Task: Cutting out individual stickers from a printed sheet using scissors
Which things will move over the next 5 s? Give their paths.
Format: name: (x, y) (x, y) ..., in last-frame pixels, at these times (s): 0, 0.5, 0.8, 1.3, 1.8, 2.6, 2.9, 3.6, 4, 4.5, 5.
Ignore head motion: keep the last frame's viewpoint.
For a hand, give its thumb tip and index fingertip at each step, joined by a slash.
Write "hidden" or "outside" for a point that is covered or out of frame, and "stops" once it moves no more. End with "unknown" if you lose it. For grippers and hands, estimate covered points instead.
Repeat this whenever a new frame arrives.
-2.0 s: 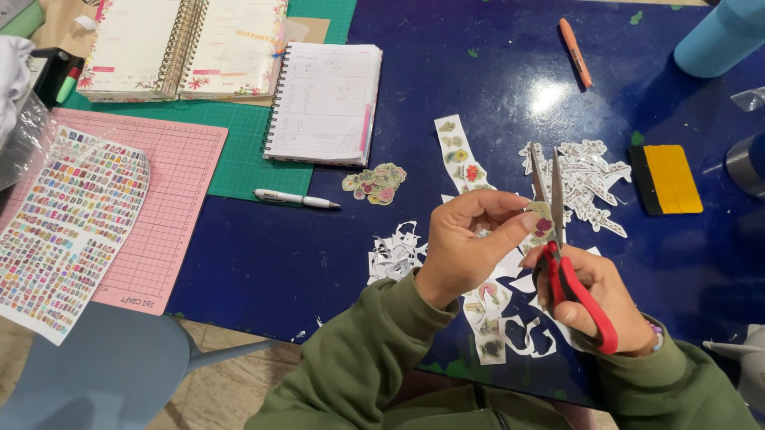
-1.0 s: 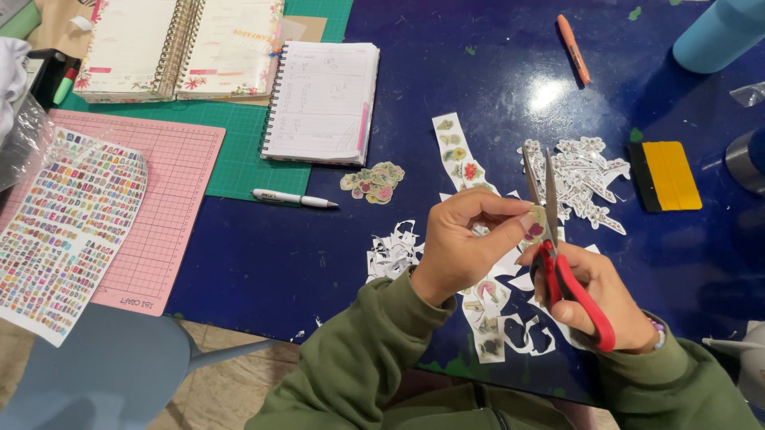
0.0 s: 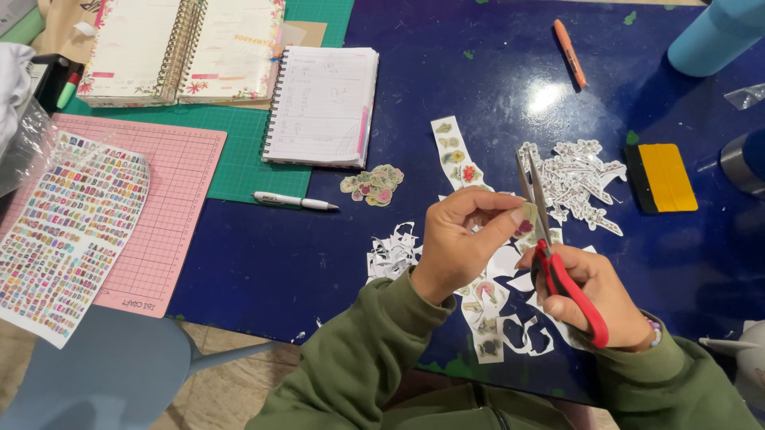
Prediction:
red-handled scissors: (544, 248) (592, 227) (619, 221) (640, 220) (616, 212) (542, 252) (545, 248) (544, 253) stops
purple flower sticker: (525, 223) (395, 183) (394, 188) (385, 195) stops
green plant sticker: hidden hidden hidden hidden (524, 235) (526, 209) (527, 208) (519, 210) (516, 209) (518, 209) (512, 216)
left hand: (520, 214)/(519, 206) (394, 180)/(392, 182) (399, 190)/(397, 192) (521, 293)/(496, 262) (516, 231)/(502, 237) (514, 217)/(515, 200) (514, 213)/(515, 195) (508, 206)/(502, 199) (506, 205)/(501, 198) (510, 207)/(509, 200) (508, 215)/(498, 200)
right hand: (545, 305)/(523, 268) (581, 275)/(554, 244) (604, 265)/(575, 236) (615, 255)/(592, 230) (598, 253)/(573, 227) (548, 303)/(512, 254) (554, 301)/(520, 260) (550, 303)/(522, 272) (546, 300)/(524, 273) (544, 303)/(526, 276) (554, 310)/(509, 264)

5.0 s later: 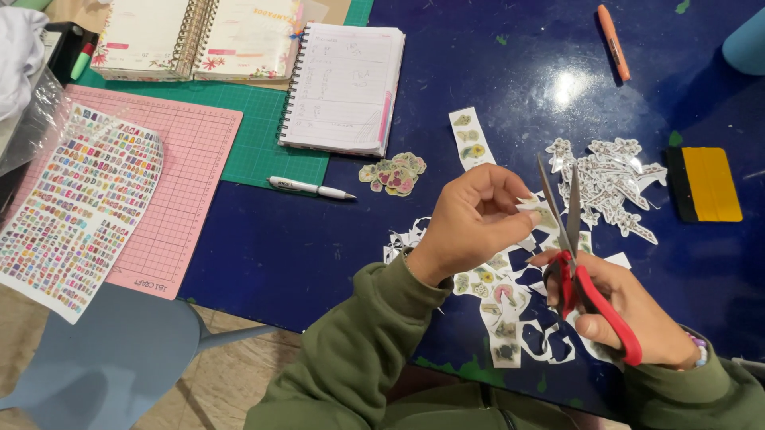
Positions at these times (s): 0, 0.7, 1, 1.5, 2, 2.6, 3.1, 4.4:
green plant sticker: (540, 216) (540, 221) (541, 220) (542, 218) (545, 217) (548, 222) (549, 219) (550, 228)
left hand: (536, 215)/(527, 199) (535, 219)/(520, 198) (536, 220)/(521, 198) (538, 218)/(521, 200) (539, 216)/(519, 199) (543, 224)/(528, 200) (543, 219)/(525, 200) (546, 229)/(525, 203)

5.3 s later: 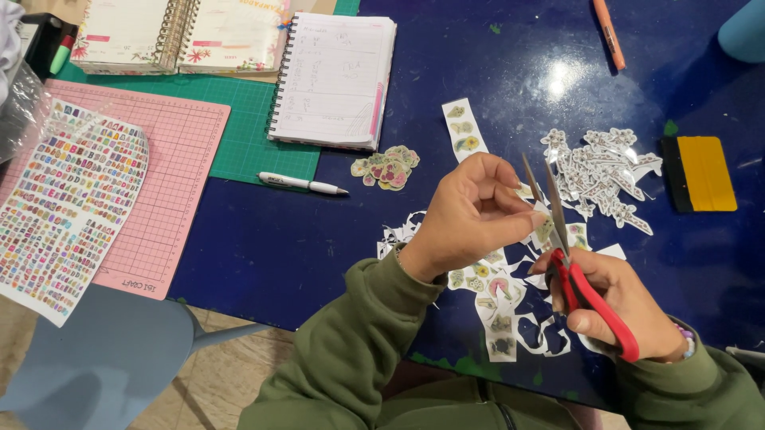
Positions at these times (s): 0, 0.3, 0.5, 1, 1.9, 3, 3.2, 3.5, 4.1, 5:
red-handled scissors: (562, 257) (566, 255) (568, 253) (569, 254) (567, 258) (571, 253) (575, 250) (578, 248) (575, 250) (572, 252)
green plant sticker: (543, 219) (548, 218) (550, 218) (551, 216) (548, 228) (555, 219) (558, 218) (565, 216) (564, 225) (554, 220)
left hand: (538, 218)/(515, 190) (540, 219)/(518, 191) (553, 230)/(525, 202) (548, 222)/(520, 194) (541, 230)/(519, 187) (549, 222)/(519, 189) (557, 231)/(540, 198) (563, 226)/(558, 209) (561, 233)/(559, 215) (550, 216)/(545, 207)

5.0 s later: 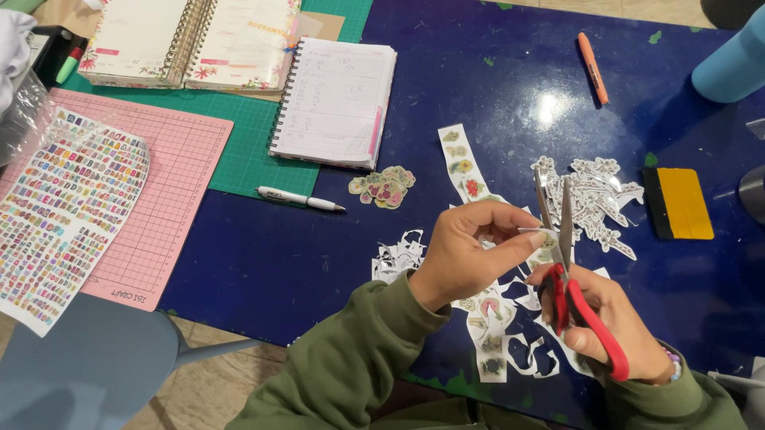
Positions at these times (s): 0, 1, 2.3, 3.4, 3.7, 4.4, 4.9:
left hand: (541, 238)/(536, 229) (542, 237)/(526, 223) (544, 245)/(520, 223) (550, 250)/(532, 230) (548, 247)/(530, 222) (539, 235)/(520, 212) (535, 231)/(517, 210)

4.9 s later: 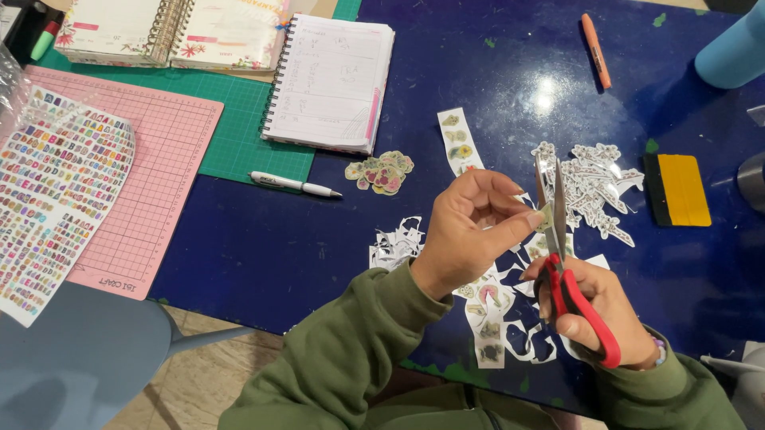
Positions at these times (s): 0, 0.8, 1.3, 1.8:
green plant sticker: (544, 217) (549, 230) (550, 229) (553, 235)
left hand: (536, 218)/(518, 196) (543, 231)/(520, 205) (540, 230)/(516, 208) (541, 238)/(519, 213)

